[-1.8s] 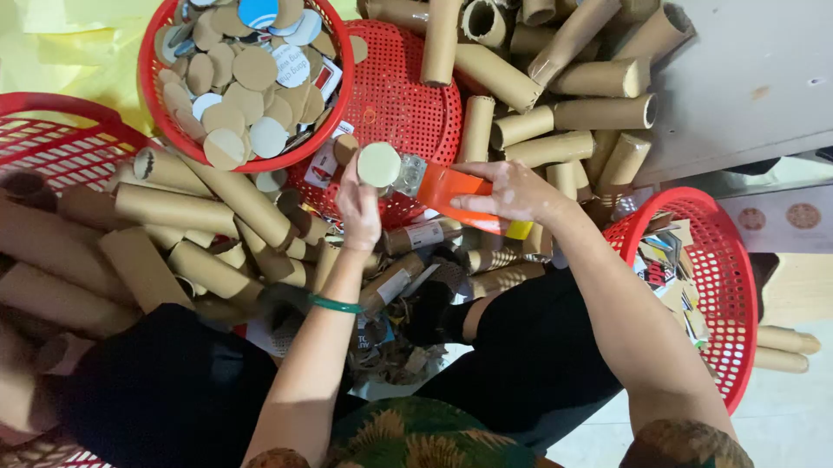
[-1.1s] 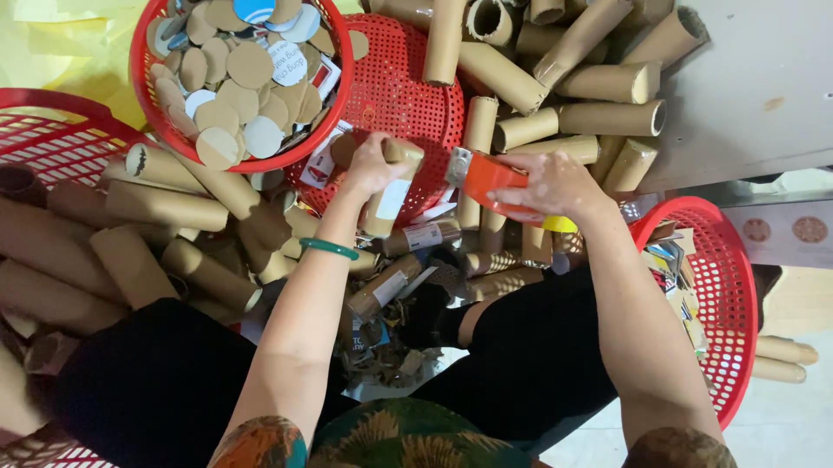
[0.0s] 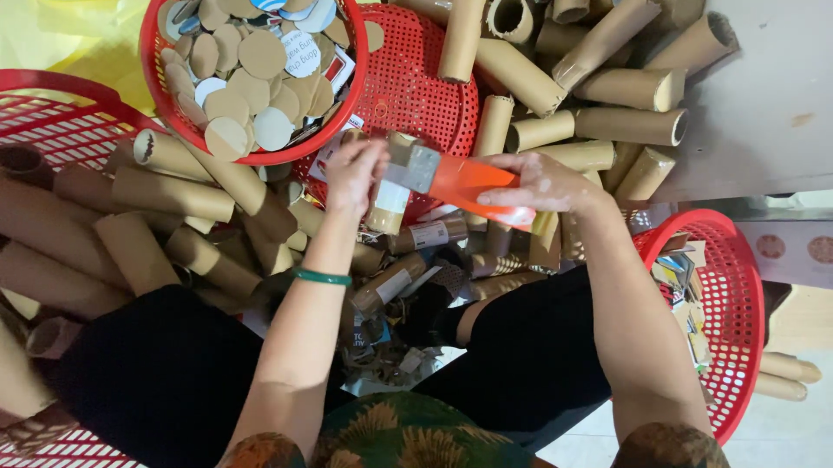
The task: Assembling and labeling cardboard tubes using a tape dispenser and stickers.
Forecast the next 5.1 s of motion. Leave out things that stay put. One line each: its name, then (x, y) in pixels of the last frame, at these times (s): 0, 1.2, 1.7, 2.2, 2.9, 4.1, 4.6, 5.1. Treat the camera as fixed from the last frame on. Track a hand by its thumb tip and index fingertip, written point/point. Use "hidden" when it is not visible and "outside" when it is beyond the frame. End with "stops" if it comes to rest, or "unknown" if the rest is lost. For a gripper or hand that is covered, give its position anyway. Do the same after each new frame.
taped cardboard tube with barcode: (392, 186) (392, 160) (395, 164) (403, 156) (427, 169) (394, 160) (401, 139) (400, 100)
orange tape dispenser: (474, 186) (462, 180) (460, 169) (506, 189) (508, 141) (433, 158) stops
left hand: (380, 147)/(382, 145) (408, 198)/(379, 155) (408, 189)/(376, 149) (406, 183)/(380, 163) (422, 170)/(423, 157) (373, 135)/(426, 161) (410, 205)/(389, 159) (368, 142)/(362, 113)
right hand: (483, 204)/(469, 174) (454, 195)/(463, 163) (447, 184)/(458, 150) (499, 198)/(503, 170) (450, 194)/(459, 135) (423, 94)/(388, 57) (434, 90)/(424, 66) (491, 44)/(473, 32)

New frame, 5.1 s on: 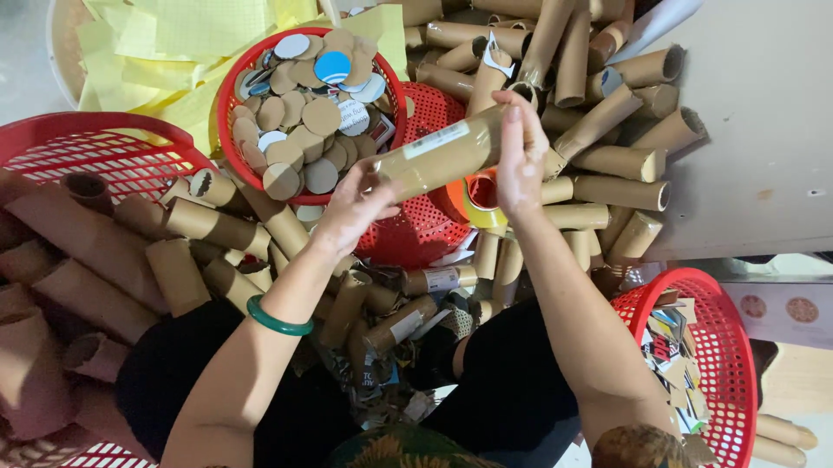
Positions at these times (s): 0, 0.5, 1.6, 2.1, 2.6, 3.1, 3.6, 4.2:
taped cardboard tube with barcode: (440, 153) (416, 168) (431, 291) (413, 290) stops
left hand: (397, 186)/(390, 162) (383, 181)/(360, 160) (377, 218)/(380, 217) (391, 202)/(416, 220) (375, 190)/(429, 211) (396, 213)/(416, 221) (402, 220)/(411, 220) (359, 188)/(426, 196)
right hand: (506, 113)/(490, 103) (476, 138)/(457, 119) (447, 264)/(455, 255) (421, 234)/(417, 204) (421, 225)/(415, 209) (420, 224)/(420, 213) (419, 222)/(422, 211) (417, 208)/(417, 197)

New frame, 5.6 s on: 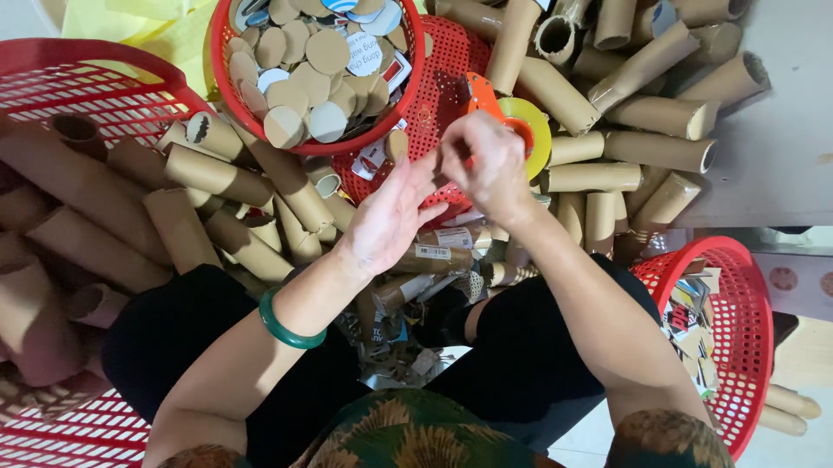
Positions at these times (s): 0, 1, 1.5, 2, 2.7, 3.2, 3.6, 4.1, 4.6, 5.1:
red flag sticker strip: (371, 157) (371, 157) (371, 157) (371, 157) (371, 157) (373, 162) (384, 154) (426, 162) (408, 196) (434, 178)
left hand: (402, 160)/(440, 153) (410, 168)/(433, 153) (402, 165)/(399, 165) (401, 171)/(411, 175) (401, 197)/(402, 206) (373, 182)/(356, 154) (379, 176)/(365, 163) (430, 200)/(418, 159) (416, 191)/(414, 192) (414, 163)/(432, 170)
right hand: (447, 147)/(451, 140) (443, 150)/(448, 141) (433, 151)/(439, 146) (417, 171)/(414, 154) (418, 199)/(418, 187) (448, 198)/(453, 197) (441, 190)/(442, 177) (438, 155)/(442, 147) (451, 138)/(459, 132) (473, 145)/(478, 135)

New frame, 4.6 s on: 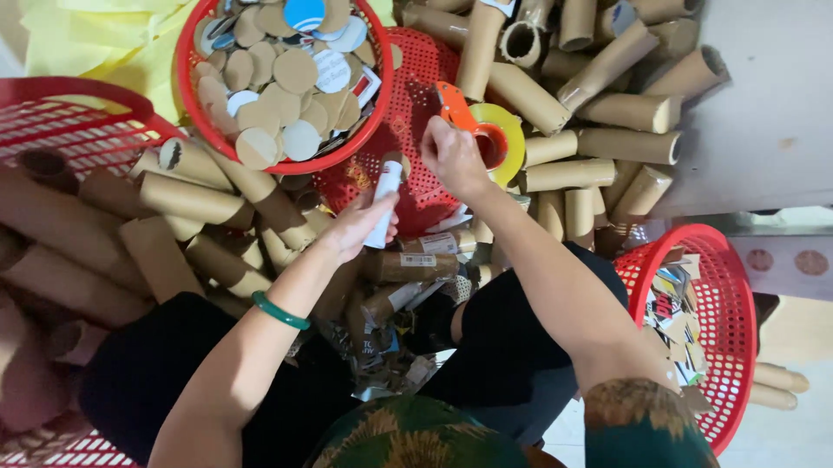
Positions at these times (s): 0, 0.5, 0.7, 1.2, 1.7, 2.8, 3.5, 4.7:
red flag sticker strip: (383, 203) (403, 184) (416, 183) (476, 189) (465, 191) (354, 153) (368, 183) (357, 191)
white barcode label: hidden hidden hidden hidden hidden hidden (372, 160) (330, 79)
plain cardboard tube: (629, 110) (629, 110) (629, 110) (629, 110) (629, 110) (405, 147) (379, 167) (379, 167)
left hand: (394, 198)/(394, 199) (390, 170)/(408, 175) (402, 168)/(419, 178) (455, 175)/(475, 177) (444, 176)/(465, 183) (335, 143)/(357, 146) (390, 190)/(369, 158) (356, 185)/(362, 172)
right hand: (424, 143)/(432, 137) (447, 148)/(450, 139) (479, 141)/(482, 132) (560, 174)/(566, 162) (619, 158)/(662, 128) (404, 201)/(417, 177) (382, 169)/(380, 137) (363, 95)/(360, 64)

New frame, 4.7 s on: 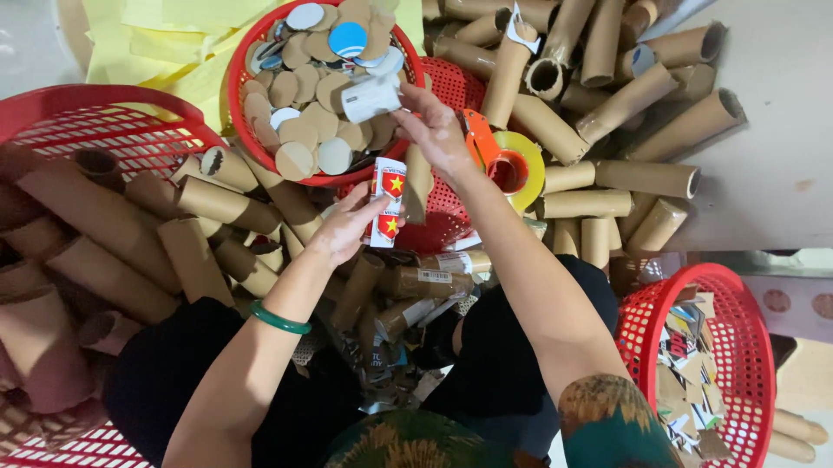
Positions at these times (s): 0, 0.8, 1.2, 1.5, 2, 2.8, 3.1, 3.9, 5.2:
red flag sticker strip: (388, 203) (261, 168) (228, 162) (202, 153) (260, 129) hidden hidden hidden hidden
white barcode label: (370, 99) (349, 53) stops
yellow paper sheet: (202, 97) (202, 97) (173, 103) (217, 76) (355, 118) (344, 135) (350, 142) (329, 124) (369, 152)
left hand: (385, 198)/(391, 186) (247, 163)/(259, 153) (212, 157)/(225, 147) (190, 151)/(195, 137) (271, 134)/(235, 106) (335, 161)/(348, 154) (338, 165)/(326, 161) (351, 164)/(344, 140) (333, 111)/(344, 115)
right hand: (398, 114)/(396, 87) (245, 100)/(228, 78) (208, 103)/(202, 101) (259, 61)/(255, 48) (394, 185)/(386, 176) (366, 169)/(370, 159) (356, 160)/(359, 134) (351, 175)/(356, 141) (412, 183)/(388, 169)

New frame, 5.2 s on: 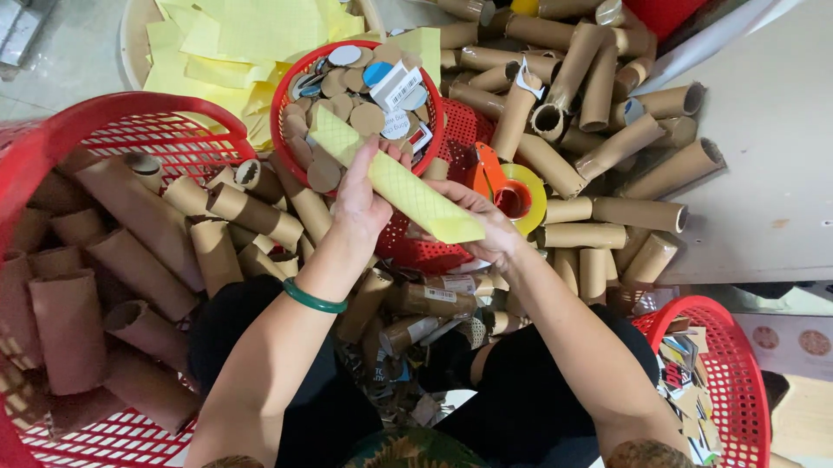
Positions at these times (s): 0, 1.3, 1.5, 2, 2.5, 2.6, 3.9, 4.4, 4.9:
yellow paper sheet: (396, 179) (363, 155) (369, 166) (325, 131) (386, 126) (406, 131) (449, 234) stops
plain cardboard tube: (431, 182) (431, 182) (431, 182) (419, 211) (429, 214) (432, 216) (445, 241) stops
left hand: (372, 139)/(380, 144) (377, 140)/(380, 143) (378, 146)/(382, 148) (373, 149)/(338, 131) (425, 165)/(399, 137) (438, 176)/(418, 151) (448, 254)/(449, 193) (450, 249)/(440, 187) (444, 256)/(446, 184)
right hand: (444, 204)/(420, 192) (433, 211)/(438, 194) (436, 210)/(427, 194) (409, 221)/(448, 180) (420, 247)/(437, 204) (420, 239)/(439, 201) (449, 222)/(452, 213) (445, 223)/(446, 199) (452, 227)/(456, 213)

